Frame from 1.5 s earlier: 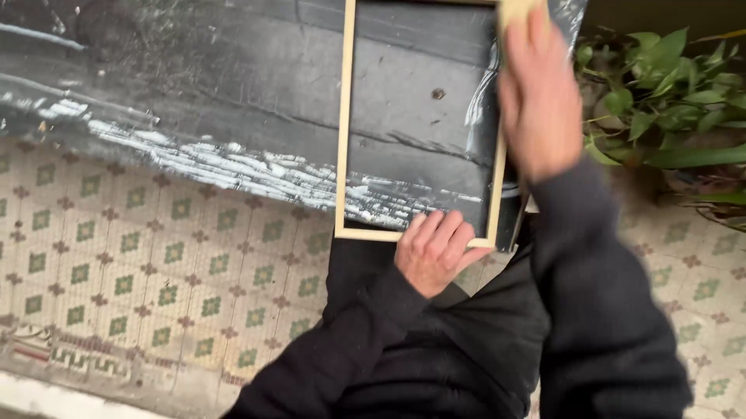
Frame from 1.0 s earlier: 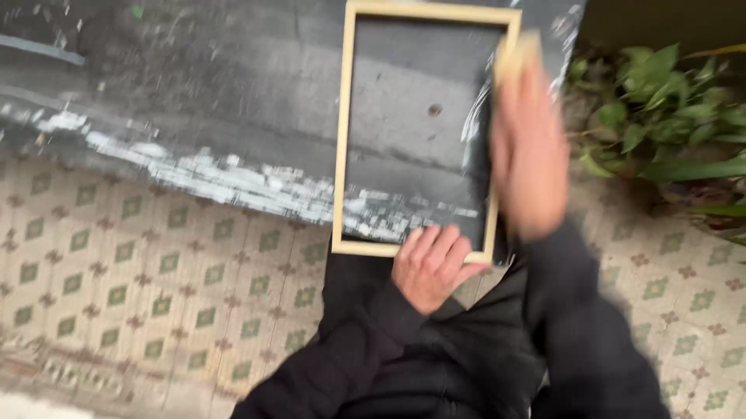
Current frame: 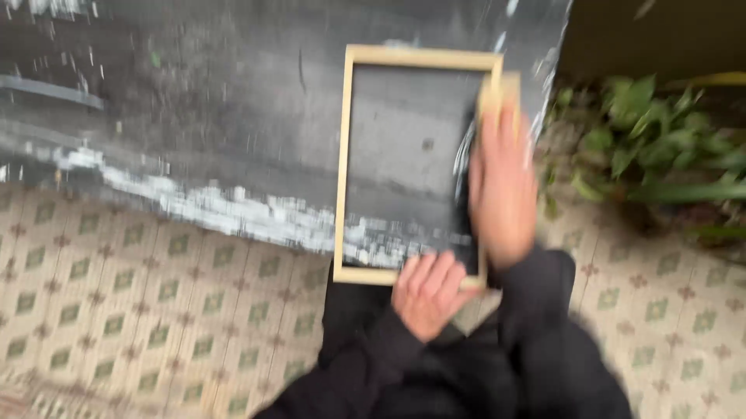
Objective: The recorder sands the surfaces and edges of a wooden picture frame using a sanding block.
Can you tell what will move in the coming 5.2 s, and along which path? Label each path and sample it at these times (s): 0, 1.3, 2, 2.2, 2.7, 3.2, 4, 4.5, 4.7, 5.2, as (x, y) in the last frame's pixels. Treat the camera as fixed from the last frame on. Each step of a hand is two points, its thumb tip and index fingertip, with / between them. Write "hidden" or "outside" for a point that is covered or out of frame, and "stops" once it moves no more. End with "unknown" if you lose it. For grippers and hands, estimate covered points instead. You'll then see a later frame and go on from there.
light wooden picture frame: (417, 166) (420, 169) (430, 166) (430, 166) (404, 181) (397, 182) (404, 179) (401, 178) stops
pale yellow sanding block: (501, 140) (522, 130) (590, 303) (592, 299) (583, 278) (519, 288) (532, 225) (533, 186) (526, 243) (538, 173)
left hand: (479, 295)/(456, 287) (483, 292)/(453, 288) (461, 240)/(459, 204) (504, 161)/(469, 126) (428, 274)/(440, 243) (487, 278)/(472, 265) (489, 277)/(472, 267) (491, 274)/(473, 265) (488, 277)/(473, 265) (492, 272)/(474, 263)
right hand: (478, 153)/(493, 112) (517, 111)/(523, 61) (581, 309)/(602, 287) (581, 295)/(605, 267) (556, 282)/(583, 242) (502, 286)/(505, 236) (507, 234)/(511, 187) (514, 202)/(516, 150) (505, 253)/(506, 205) (518, 179)/(524, 141)

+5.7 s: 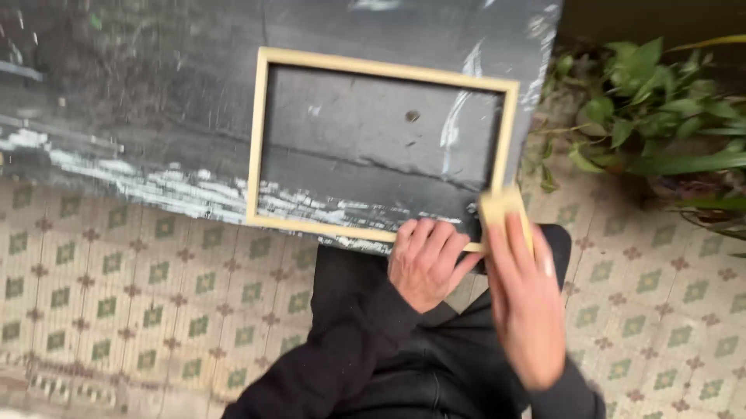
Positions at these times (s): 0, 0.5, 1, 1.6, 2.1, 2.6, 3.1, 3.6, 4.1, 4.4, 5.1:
light wooden picture frame: (378, 151) (382, 144) (403, 131) (408, 137) (392, 165) (370, 216) (527, 194) (493, 195) (495, 204) (484, 202) (502, 200)
pale yellow sanding block: (513, 250) (597, 221) (605, 267) (618, 300) (580, 334) (548, 315) (475, 262) (467, 251) (475, 277) (469, 269) (413, 300)
left hand: (477, 255)/(464, 243) (473, 258)/(467, 207) (498, 176)/(514, 99) (438, 282)/(417, 291) (331, 234)/(323, 228) (277, 293)/(262, 245) (383, 281)/(360, 258) (371, 279)/(357, 259) (368, 274)/(353, 252) (364, 275)/(349, 256) (371, 271)/(357, 252)
right hand: (496, 261)/(496, 205) (589, 221)/(615, 185) (595, 264)/(622, 233) (667, 278)/(633, 242) (618, 310)/(594, 268) (525, 339)/(545, 297) (447, 263)/(436, 224) (447, 256)/(427, 209) (466, 290)/(431, 236) (455, 269)/(439, 237) (406, 320)/(385, 290)

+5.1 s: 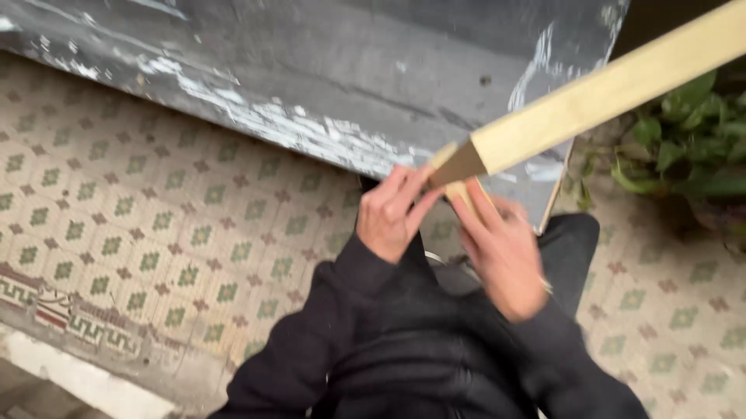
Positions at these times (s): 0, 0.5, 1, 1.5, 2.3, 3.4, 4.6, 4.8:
light wooden picture frame: (571, 111) (554, 120) (562, 122) (582, 124) (547, 134) (534, 104) (431, 18) (439, 7)
pale yellow sanding block: (476, 209) (497, 189) (551, 177) (566, 191) (556, 209) (562, 199) (537, 160) (576, 137)
left hand: (440, 185)/(434, 162) (439, 196)/(433, 170) (432, 196)/(428, 169) (432, 195)/(433, 167) (419, 195)/(418, 174) (433, 188)/(431, 165) (415, 161)/(408, 149) (413, 163)/(406, 151)
right hand: (464, 233)/(455, 193) (505, 216)/(502, 199) (527, 174)/(522, 153) (536, 176)/(514, 163) (522, 181)/(507, 151) (537, 204)/(517, 160) (526, 178)/(497, 139) (545, 154)/(540, 108)

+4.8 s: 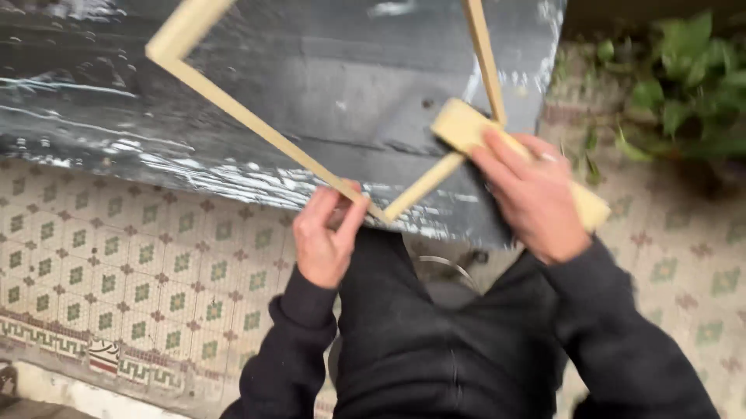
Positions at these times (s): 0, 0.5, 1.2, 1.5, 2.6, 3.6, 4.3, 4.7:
light wooden picture frame: (344, 70) (350, 73) (342, 78) (367, 70) (387, 101) stops
pale yellow sanding block: (520, 165) (533, 171) (478, 197) (477, 228) (430, 244) (410, 239) (449, 210) (415, 226)
left hand: (364, 211)/(356, 200) (362, 209)/(354, 195) (364, 205)/(355, 191) (364, 206)/(355, 190) (363, 207)/(352, 186) (365, 205)/(355, 192) (361, 204)/(350, 187) (364, 199)/(351, 180)
right hand: (497, 183)/(475, 144) (508, 188)/(488, 150) (477, 213)/(444, 177) (474, 241)/(432, 211) (426, 266)/(402, 233) (406, 269)/(386, 238) (446, 231)/(430, 198) (411, 259)/(398, 229)

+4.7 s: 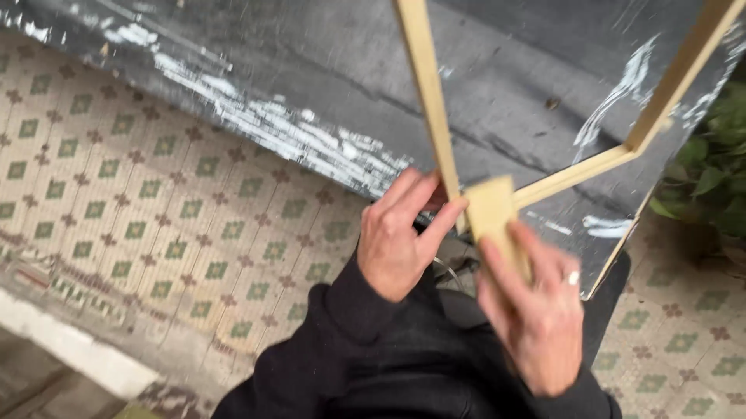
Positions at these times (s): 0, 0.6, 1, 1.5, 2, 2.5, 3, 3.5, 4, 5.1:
light wooden picture frame: (550, 81) (548, 92) (555, 67) (529, 55) (487, 36) (452, 19) outside outside (622, 225) (610, 234)
pale yellow sanding block: (504, 244) (528, 236) (509, 256) (636, 195) (638, 227) (607, 245) (659, 284) (537, 223) (502, 254) (533, 270)
left hand: (464, 200)/(452, 171) (466, 207)/(453, 174) (463, 201)/(453, 174) (461, 202)/(452, 173) (458, 202)/(453, 177) (446, 198)/(443, 173) (448, 188)/(449, 147) (680, 306)/outside (467, 264)/(466, 226) (465, 264)/(469, 233)
right hand: (482, 280)/(486, 244) (507, 256)/(516, 217) (491, 285)/(489, 247) (619, 218)/(623, 171) (606, 233)/(591, 185) (596, 275)/(560, 225) (641, 316)/(670, 283) (526, 263)/(531, 231) (499, 291)/(491, 249) (507, 288)/(505, 246)

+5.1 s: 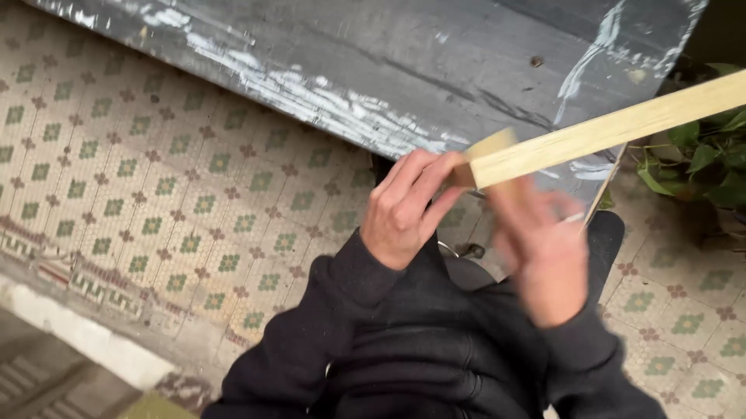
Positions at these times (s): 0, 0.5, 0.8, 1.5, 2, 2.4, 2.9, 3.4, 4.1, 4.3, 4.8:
light wooden picture frame: (571, 142) (595, 135) (600, 134) (588, 138) (602, 131) (596, 135) (586, 138) (587, 139) (582, 137) (588, 136) (593, 138)
pale yellow sanding block: (516, 198) (525, 208) (565, 211) (582, 171) (639, 181) (581, 178) (634, 172) (620, 194) (595, 172) (656, 181) (588, 179)
right hand: (495, 220)/(491, 176) (528, 226)/(514, 183) (532, 226)/(525, 182) (548, 196)/(540, 171) (594, 192)/(580, 152) (556, 206)/(544, 168) (570, 203)/(561, 167) (592, 199)/(574, 154) (559, 198)/(548, 166) (632, 179)/(616, 131) (586, 178)/(582, 146)

